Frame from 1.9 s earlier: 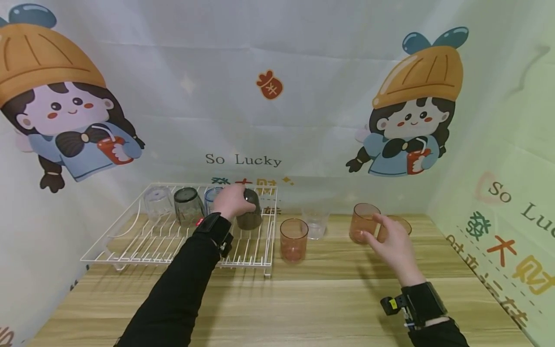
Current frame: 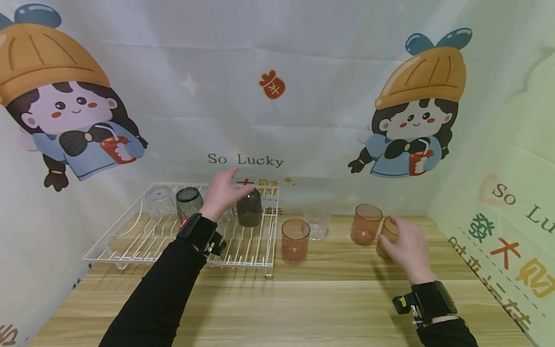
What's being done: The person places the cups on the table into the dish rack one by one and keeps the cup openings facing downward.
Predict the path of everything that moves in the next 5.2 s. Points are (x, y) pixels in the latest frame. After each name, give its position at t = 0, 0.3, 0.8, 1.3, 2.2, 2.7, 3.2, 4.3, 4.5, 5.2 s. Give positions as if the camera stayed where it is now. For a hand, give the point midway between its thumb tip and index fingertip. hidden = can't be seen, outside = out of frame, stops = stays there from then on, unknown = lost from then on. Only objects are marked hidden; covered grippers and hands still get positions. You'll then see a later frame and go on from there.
translucent pink cup: (391, 236) (391, 236) (391, 236) (392, 236) (392, 237) (392, 237) (389, 229) (364, 216) (358, 213) (340, 208)
left hand: (241, 177) (240, 176) (241, 176) (239, 178) (242, 175) (249, 180) (254, 186) (266, 203) (269, 205) (279, 208)
right hand: (371, 222) (372, 223) (372, 226) (372, 226) (375, 229) (377, 230) (374, 225) (356, 215) (351, 214) (338, 212)

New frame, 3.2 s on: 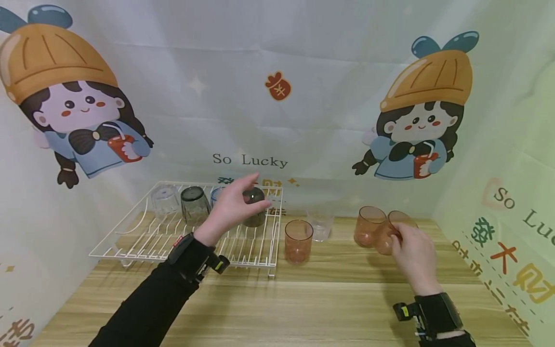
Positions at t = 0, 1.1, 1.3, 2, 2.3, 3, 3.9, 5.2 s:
translucent pink cup: (393, 231) (368, 218) (362, 214) (343, 209) (332, 212) (318, 213) (312, 212) (284, 213)
left hand: (259, 186) (270, 203) (273, 205) (283, 208) (289, 211) (296, 211) (289, 209) (264, 208)
right hand: (378, 227) (359, 216) (355, 215) (342, 213) (334, 214) (327, 216) (323, 216) (328, 220)

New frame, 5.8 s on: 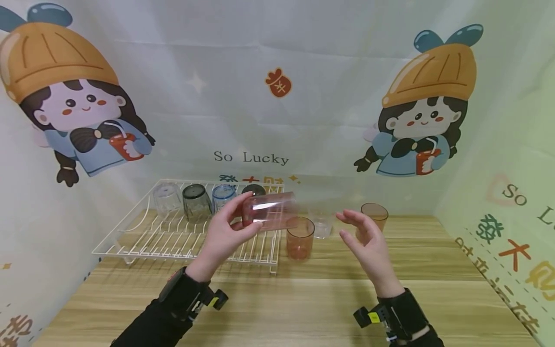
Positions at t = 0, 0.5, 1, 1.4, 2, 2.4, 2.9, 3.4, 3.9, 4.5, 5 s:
translucent pink cup: (269, 212) (254, 215) (235, 215) (220, 217) (203, 218) (193, 218) (179, 217) (169, 218) (160, 222) (152, 227) (145, 230)
left hand: (252, 206) (237, 208) (221, 208) (209, 208) (191, 207) (185, 207) (177, 204) (168, 205) (160, 207) (158, 213) (155, 215)
right hand: (331, 219) (338, 220) (346, 220) (351, 220) (359, 217) (361, 215) (363, 216) (362, 215) (361, 214) (361, 211) (361, 209)

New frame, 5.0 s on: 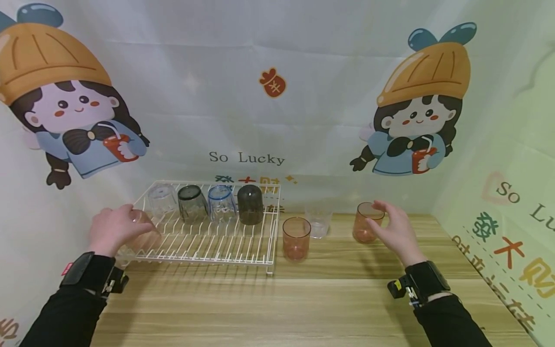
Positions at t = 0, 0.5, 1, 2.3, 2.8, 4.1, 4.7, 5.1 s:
translucent pink cup: (140, 231) (134, 233) (131, 232) stops
left hand: (150, 217) (144, 222) (140, 221) (140, 215) (140, 211) (166, 207) (181, 212) (193, 214)

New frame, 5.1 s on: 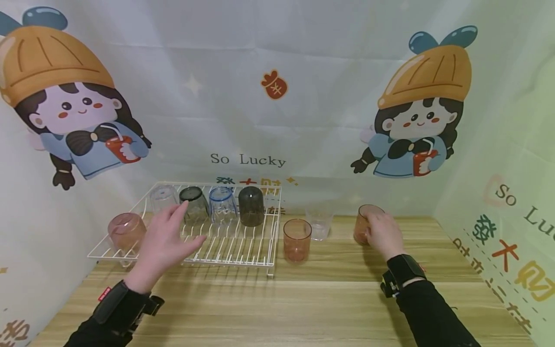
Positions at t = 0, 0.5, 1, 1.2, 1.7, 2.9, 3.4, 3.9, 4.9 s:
translucent pink cup: (369, 225) (371, 224) (371, 222) (369, 221) (363, 213) (345, 201) (335, 201) (327, 200) (313, 198)
left hand: (194, 215) (210, 216) (221, 216) (226, 216) (233, 214) (255, 210) (262, 209) (267, 207) (274, 204)
right hand: (353, 219) (355, 223) (357, 222) (355, 221) (350, 216) (334, 209) (327, 209) (321, 211) (313, 210)

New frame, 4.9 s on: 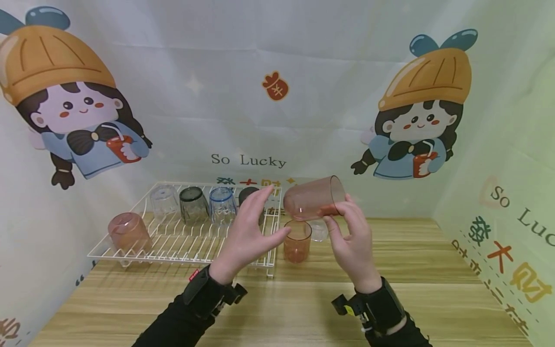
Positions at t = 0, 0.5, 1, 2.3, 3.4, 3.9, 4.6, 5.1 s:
translucent pink cup: (313, 199) (307, 202) (303, 202) (296, 203) (281, 205) (275, 208) (262, 213) (254, 216)
left hand: (275, 204) (277, 203) (278, 202) (273, 202) (260, 204) (255, 206) (245, 209) (237, 210)

